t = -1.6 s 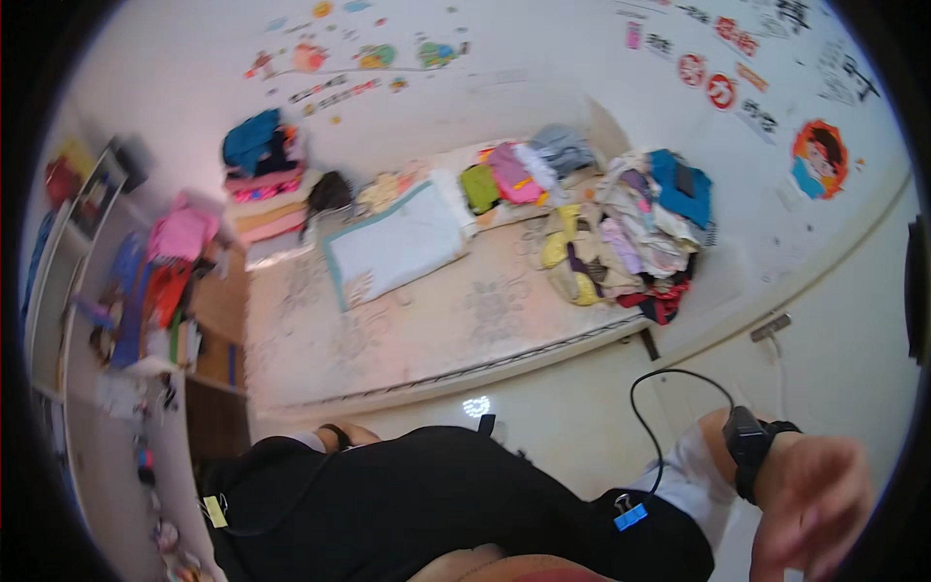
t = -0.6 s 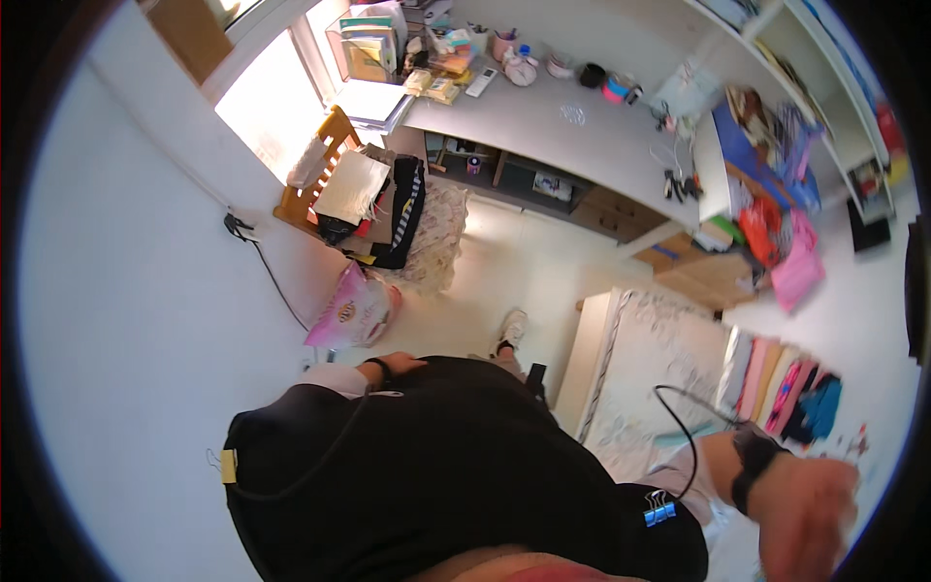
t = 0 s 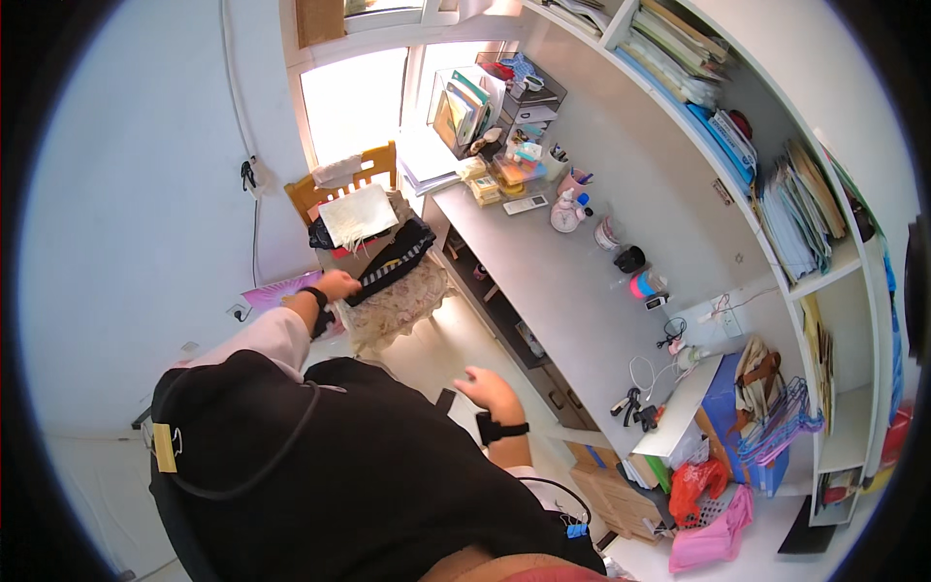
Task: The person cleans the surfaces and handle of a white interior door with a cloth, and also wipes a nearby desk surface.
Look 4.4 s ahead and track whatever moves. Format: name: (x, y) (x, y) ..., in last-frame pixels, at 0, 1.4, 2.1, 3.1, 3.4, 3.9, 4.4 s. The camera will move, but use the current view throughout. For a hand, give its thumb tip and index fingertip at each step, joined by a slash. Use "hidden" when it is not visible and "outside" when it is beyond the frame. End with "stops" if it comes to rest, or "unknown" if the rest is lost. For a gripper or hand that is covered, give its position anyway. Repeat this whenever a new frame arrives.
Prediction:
grey cleaning cloth: (337, 172) (341, 165) (532, 313) (496, 282) (584, 273) (609, 280) (569, 272)
left hand: (358, 287)/(354, 292) (328, 177)/(322, 176) (533, 316)/(533, 315) (502, 270)/(499, 278) (577, 274)/(578, 269) (615, 283)/(620, 277) (563, 263)/(564, 260)
right hand: (455, 382)/(467, 371) (539, 369)/(542, 376) (604, 346)/(601, 349) (573, 262)/(565, 271) (641, 318)/(629, 322) (591, 305)/(585, 301) (597, 264)/(588, 264)

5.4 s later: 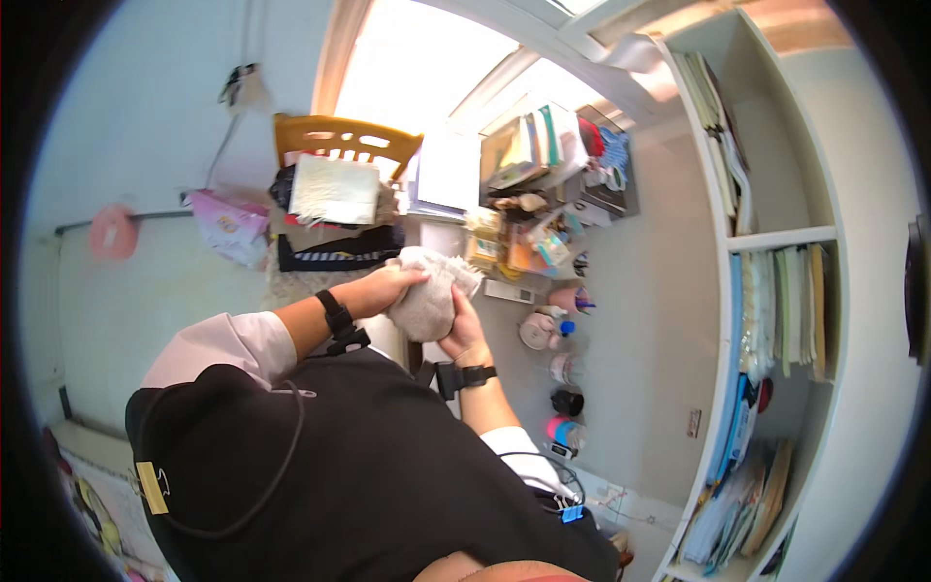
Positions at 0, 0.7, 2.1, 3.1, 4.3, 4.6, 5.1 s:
grey cleaning cloth: (431, 294) (252, 347) hidden hidden hidden hidden hidden
left hand: (426, 274)/(438, 276) (243, 422)/(243, 418) unknown
right hand: (456, 285)/(433, 276) (286, 249)/(252, 264) unknown

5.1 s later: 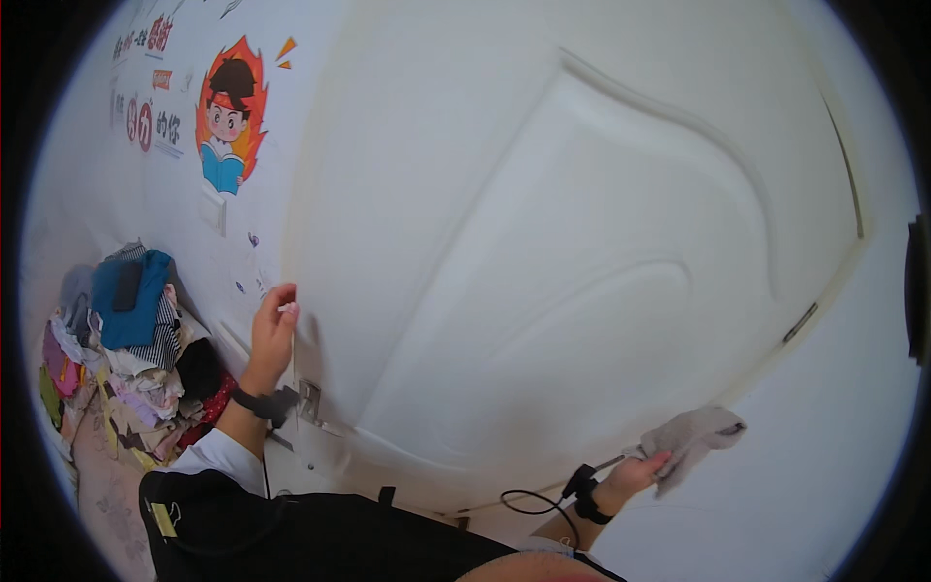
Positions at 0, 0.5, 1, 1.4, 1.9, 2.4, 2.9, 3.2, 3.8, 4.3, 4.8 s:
grey cleaning cloth: (692, 439) (548, 351) (411, 315) (584, 380) (638, 433) (565, 349) (316, 283) (392, 358) (586, 434) (581, 409) (543, 291)
white panelled door: (560, 313) (553, 294) (554, 291) (532, 303) (496, 321) (503, 296) (474, 342) (411, 380) (439, 361) (540, 358) (641, 251)
left hand: (290, 304)/(291, 286) (328, 323)/(322, 312) (324, 315)/(328, 309) (292, 291)/(297, 306) (253, 269)/(267, 260) (305, 295)/(305, 313) (330, 303)/(334, 280) (289, 288)/(307, 278) (239, 273)/(256, 261) (254, 289)/(258, 289) (379, 305)/(376, 311)
right hand: (668, 453)/(680, 436) (506, 348)/(547, 341) (373, 344)/(391, 308) (542, 391)/(575, 370) (624, 437)/(642, 423) (544, 353)/(574, 336) (312, 306)/(311, 267) (380, 368)/(380, 344) (576, 438)/(590, 427) (575, 400)/(577, 396) (519, 300)/(541, 283)

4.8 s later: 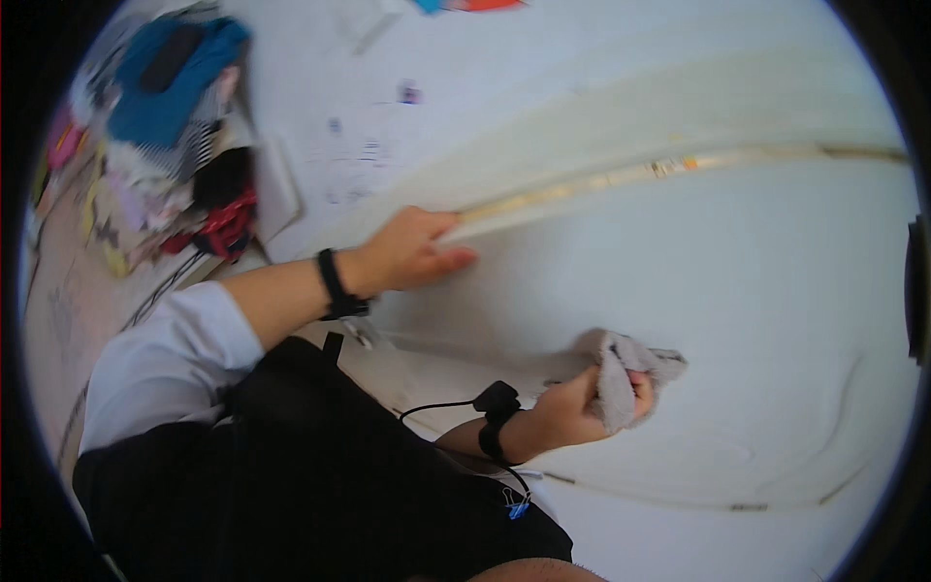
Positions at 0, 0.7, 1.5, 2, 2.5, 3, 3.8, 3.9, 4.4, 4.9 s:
grey cleaning cloth: (628, 372) (464, 368) (648, 453) (529, 410) (694, 448) (643, 159) (597, 445) (578, 449) (565, 449) (566, 413)
white panelled door: (684, 335) (568, 345) (510, 306) (584, 305) (549, 285) (551, 327) (492, 271) (486, 284) (502, 303) (523, 294)
left hand: (478, 259)/(461, 245) (445, 217)/(426, 228) (359, 135)/(382, 121) (364, 157)/(383, 154) (376, 182)/(385, 182) (395, 208)/(393, 206) (331, 114)/(347, 100) (316, 104)/(335, 97) (320, 110)/(340, 105) (352, 167)/(371, 156)
right hand: (606, 361)/(632, 364) (452, 360)/(476, 356) (630, 445)/(647, 438) (511, 401)/(535, 401) (687, 439)/(709, 445) (572, 139)/(609, 121) (584, 436)/(598, 437) (566, 440)/(579, 439) (553, 445)/(562, 440) (549, 401)/(566, 398)

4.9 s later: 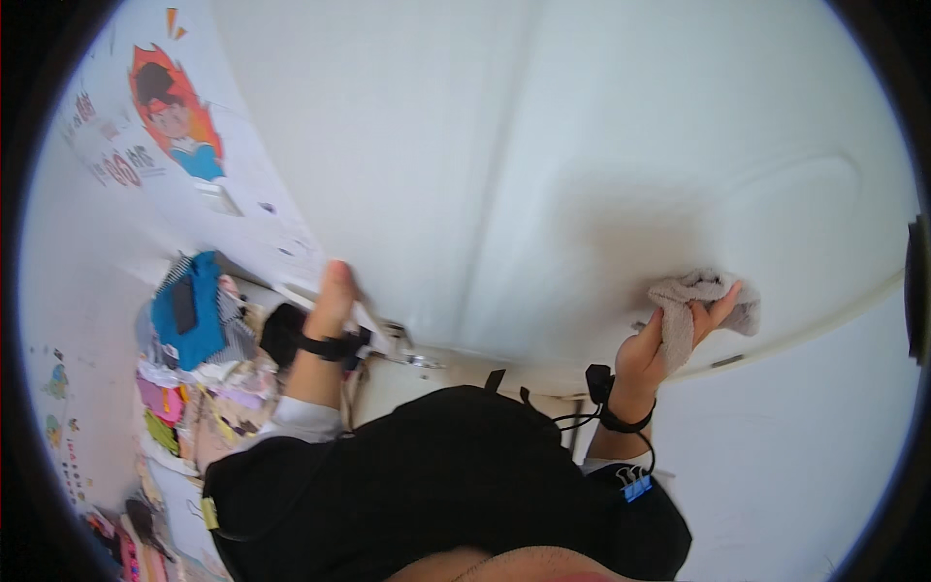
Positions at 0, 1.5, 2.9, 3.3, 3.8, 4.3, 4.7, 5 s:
grey cleaning cloth: (698, 306) (683, 345) (480, 233) (443, 270) (701, 330) (757, 341) (759, 334) (715, 293)
white panelled door: (582, 218) (558, 231) (557, 194) (525, 188) (599, 239) (645, 235) (629, 231) (583, 202)
left hand: (335, 261)/(359, 237) (262, 270)/(270, 252) (355, 255)/(382, 235) (326, 260)/(370, 234) (276, 267)/(288, 250) (265, 272)/(282, 254) (300, 262)/(321, 249) (343, 262)/(372, 238)
right hand: (668, 307)/(685, 287) (659, 353)/(664, 342) (424, 265)/(451, 235) (426, 319)/(422, 294) (656, 339)/(677, 318) (729, 337)/(762, 319) (742, 321)/(773, 311) (675, 285)/(708, 269)

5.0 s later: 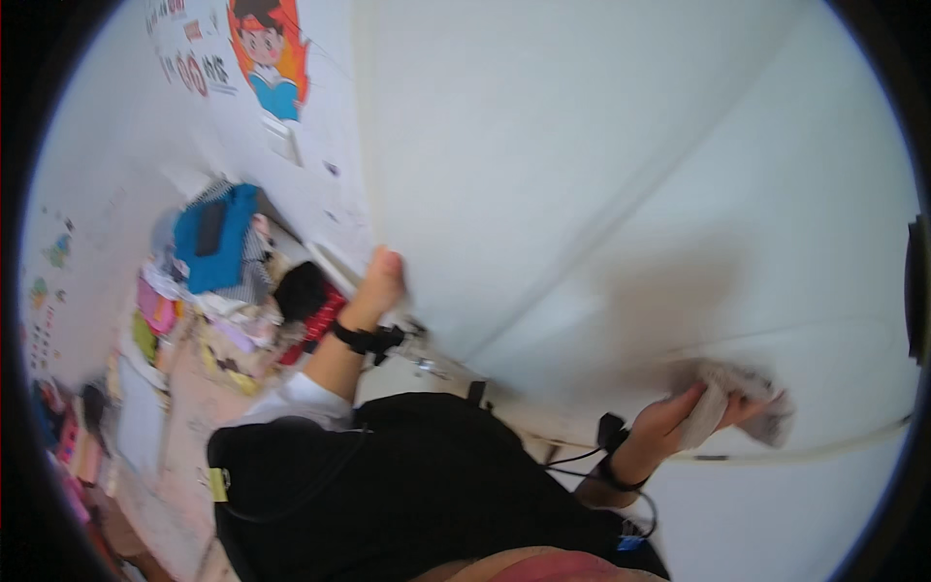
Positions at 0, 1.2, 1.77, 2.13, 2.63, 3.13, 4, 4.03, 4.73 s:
grey cleaning cloth: (735, 402) (544, 272) (519, 255) (494, 249) (395, 265) (504, 270) (708, 388) (686, 384) (688, 317)
white panelled door: (640, 269) (637, 312) (700, 309) (696, 313) (661, 313) (623, 314) (605, 301) (602, 301) (552, 305)
left hand: (386, 248)/(420, 231) (432, 248)/(456, 253) (442, 260)/(445, 267) (439, 270)/(442, 272) (409, 252)/(432, 235) (434, 270)/(442, 271) (414, 319)/(422, 298) (414, 317)/(421, 297) (421, 298)/(423, 289)
right hand: (703, 382)/(737, 378) (471, 285)/(521, 257) (460, 266)/(491, 234) (436, 264)/(467, 225) (359, 289)/(379, 268) (434, 275)/(483, 252) (688, 355)/(752, 354) (669, 354)/(731, 347) (639, 291)/(718, 258)

